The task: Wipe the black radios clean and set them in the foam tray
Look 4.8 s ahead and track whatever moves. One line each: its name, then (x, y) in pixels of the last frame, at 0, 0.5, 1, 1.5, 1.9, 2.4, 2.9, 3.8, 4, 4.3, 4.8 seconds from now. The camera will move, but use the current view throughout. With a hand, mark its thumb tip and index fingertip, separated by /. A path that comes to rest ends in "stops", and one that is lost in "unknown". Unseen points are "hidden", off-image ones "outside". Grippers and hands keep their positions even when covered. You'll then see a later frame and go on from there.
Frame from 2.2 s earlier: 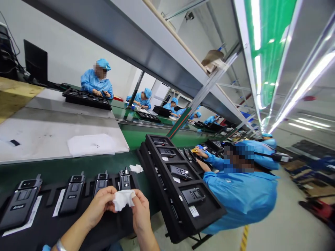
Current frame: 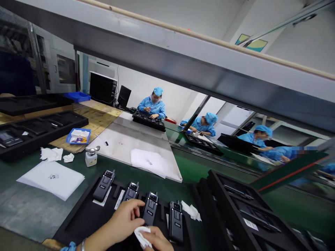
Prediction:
black radio: (104, 185) (108, 180) (93, 205) (94, 204) (93, 199) (100, 192) (106, 186) stops
black radio: (130, 194) (130, 194) (130, 194) (130, 194) (130, 194) (130, 194) (132, 195) (129, 199) (137, 187) (135, 190) (132, 194)
black radio: (150, 208) (150, 208) (150, 208) (150, 208) (150, 208) (150, 208) (150, 208) (150, 208) (150, 208) (150, 208) (153, 215)
white wiping cloth: hidden hidden (132, 226) (107, 186) (121, 180) (155, 194) (161, 195) (165, 199) (182, 212) (189, 218) (189, 223)
left hand: (139, 215)/(142, 201) (113, 177)/(109, 161) (97, 208)/(89, 185) (97, 207)/(89, 184) (97, 200)/(89, 178) (124, 177)/(121, 163) (136, 198)/(135, 173) (134, 200)/(130, 175) (140, 185)/(135, 166) (155, 192)/(150, 173) (159, 221)/(162, 191)

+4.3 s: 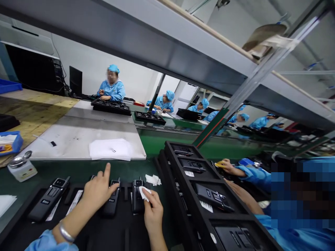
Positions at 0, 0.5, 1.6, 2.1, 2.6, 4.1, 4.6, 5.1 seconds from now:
black radio: (92, 189) (87, 197) stops
black radio: (111, 199) (113, 205) (114, 194) stops
white wiping cloth: (144, 193) (140, 200) (160, 195) (159, 200) (158, 206) stops
white wiping cloth: (154, 180) (154, 180) (154, 180) (154, 180) (151, 181) (86, 234) (80, 237) (61, 227)
left hand: (114, 182)/(108, 165) (115, 210)/(115, 181) (120, 177)/(114, 160) (111, 232)/(119, 220) unknown
right hand: (146, 202)/(141, 191) (143, 205)/(136, 196) (164, 202)/(159, 192) (161, 201)/(160, 191) (151, 180)/(150, 184) (87, 222)/(93, 224) (73, 230)/(81, 223) outside

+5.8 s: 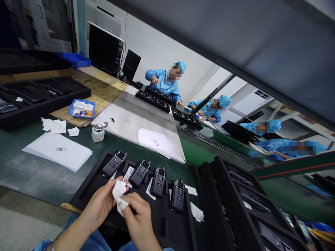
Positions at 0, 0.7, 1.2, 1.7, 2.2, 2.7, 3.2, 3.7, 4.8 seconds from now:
white wiping cloth: (120, 195) (134, 197) (137, 198) (127, 196) (134, 163) (119, 153) (124, 151) (124, 158) (152, 162)
left hand: (114, 180)/(122, 177) (125, 203)/(136, 191) (129, 208)/(136, 195) (128, 195)/(131, 189) (112, 188)/(117, 177) (113, 188)/(115, 173) (111, 187)/(116, 172) (111, 188)/(114, 175) (127, 198)/(134, 185)
right hand: (122, 203)/(118, 201) (137, 198)/(130, 194) (138, 198)/(133, 193) (130, 192)/(129, 189) (134, 165)/(131, 163) (124, 159)/(117, 156) (130, 152)/(123, 150) (129, 159)/(122, 156) (154, 165)/(149, 161)

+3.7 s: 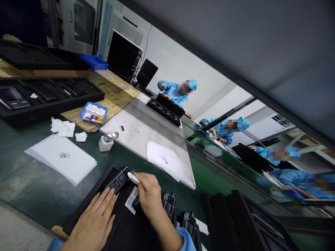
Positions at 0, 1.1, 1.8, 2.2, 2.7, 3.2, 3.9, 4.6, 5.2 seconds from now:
white wiping cloth: (133, 178) (164, 188) (158, 183) (149, 197) (147, 208) (172, 196) (199, 210) (171, 213) (199, 219)
left hand: (113, 213)/(118, 197) (130, 230)/(140, 215) (139, 236)/(149, 220) (137, 236)/(148, 219) (136, 236)/(148, 223) outside/(171, 235) (152, 245)/(171, 236) (154, 246)/(167, 236) outside
right hand: (138, 181)/(130, 175) (166, 191)/(160, 185) (162, 188)/(159, 187) (154, 203)/(146, 197) (153, 209)/(146, 205) (177, 201)/(172, 197) (197, 213)/(192, 209) (174, 221)/(168, 216) (202, 223)/(197, 217)

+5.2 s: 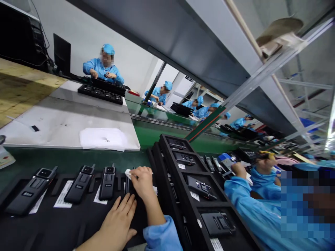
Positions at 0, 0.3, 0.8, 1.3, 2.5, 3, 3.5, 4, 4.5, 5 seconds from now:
black radio: (31, 192) (31, 192) (31, 192) (31, 192) (31, 192) (29, 194) (17, 219) (16, 223) stops
black radio: (80, 184) (80, 184) (80, 184) (80, 184) (80, 184) (80, 184) (80, 184) (80, 184) (84, 182) (59, 209)
white wiping cloth: (128, 174) (142, 172) (140, 179) (129, 187) (137, 167) stops
left hand: (130, 225)/(137, 203) (126, 221)/(138, 202) (125, 218)/(137, 202) (126, 220)/(134, 206) (91, 203)/(97, 188) (26, 203)/(13, 185) (6, 219)/(22, 215) outside (84, 197)/(81, 172) (52, 211)/(64, 209)
right hand: (135, 174)/(130, 173) (143, 172)/(139, 171) (143, 180)/(139, 179) (139, 191)/(133, 189) unknown

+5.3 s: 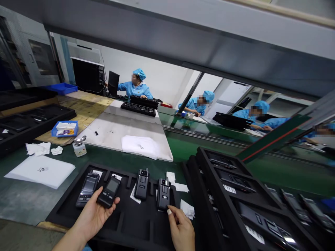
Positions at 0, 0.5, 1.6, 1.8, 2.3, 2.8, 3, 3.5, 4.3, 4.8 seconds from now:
black radio: (141, 184) (141, 184) (144, 182) (145, 181) (137, 197) (136, 199) stops
black radio: (163, 195) (163, 195) (163, 195) (163, 195) (163, 195) (163, 195) (163, 195) (163, 193) (166, 206) (164, 208)
left hand: (106, 189)/(113, 192) (109, 194)/(113, 196) (154, 196)/(146, 173) (149, 192)/(140, 170) (135, 196)/(139, 200) (135, 210)/(135, 215) (133, 228)/(132, 223) (134, 222)/(137, 207) (130, 222)/(134, 206) (130, 224)/(134, 208)
right hand: (170, 211)/(168, 207) (171, 211)/(168, 208) (172, 210)/(167, 207) (172, 210)/(168, 207) (171, 209)/(167, 208) (171, 209)/(167, 207) (173, 210)/(169, 206) (159, 203)/(167, 191) (175, 209)/(170, 209) (175, 223)/(169, 222)

